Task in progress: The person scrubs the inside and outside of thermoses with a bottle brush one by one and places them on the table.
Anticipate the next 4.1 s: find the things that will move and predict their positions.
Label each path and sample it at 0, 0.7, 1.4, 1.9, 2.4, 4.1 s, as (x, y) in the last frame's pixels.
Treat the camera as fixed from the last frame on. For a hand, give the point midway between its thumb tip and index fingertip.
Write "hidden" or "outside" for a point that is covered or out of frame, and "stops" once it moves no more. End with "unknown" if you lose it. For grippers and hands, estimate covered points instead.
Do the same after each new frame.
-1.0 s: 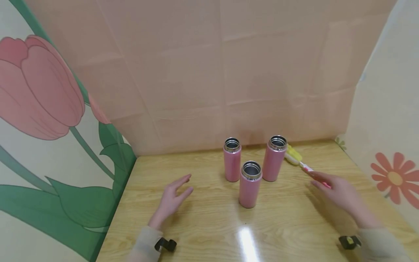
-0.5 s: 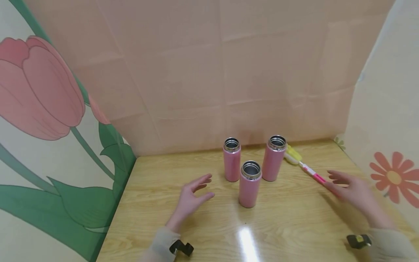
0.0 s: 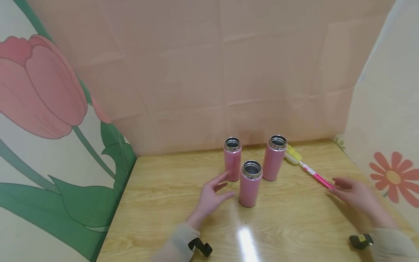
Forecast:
pink bottle brush with yellow sponge: (312, 173) (312, 173) (312, 174) (318, 168) (319, 163) hidden
left hand: (240, 182) (254, 182) stops
right hand: (339, 185) (338, 187) (340, 189) (347, 178) (349, 169) unknown

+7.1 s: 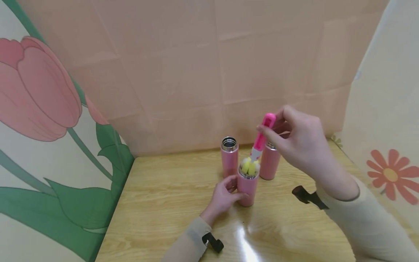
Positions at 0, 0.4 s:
right hand: (272, 130) (266, 138)

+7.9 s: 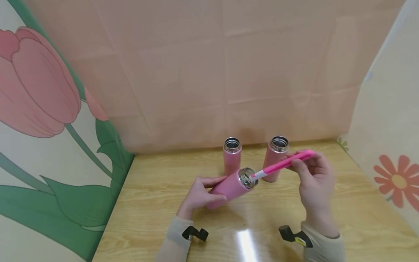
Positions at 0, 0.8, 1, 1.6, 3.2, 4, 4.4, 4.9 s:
pink thermos: (232, 188) (231, 194) (230, 192) (229, 188) (221, 186) stops
pink bottle brush with yellow sponge: (265, 172) (285, 173) (286, 171) (288, 174) (307, 166) (298, 161) (294, 163) (291, 162)
left hand: (235, 187) (234, 192) (234, 191) (234, 190) (224, 187) stops
right hand: (302, 156) (331, 155) (332, 154) (336, 160) (363, 153) (352, 150) (347, 150) (342, 150)

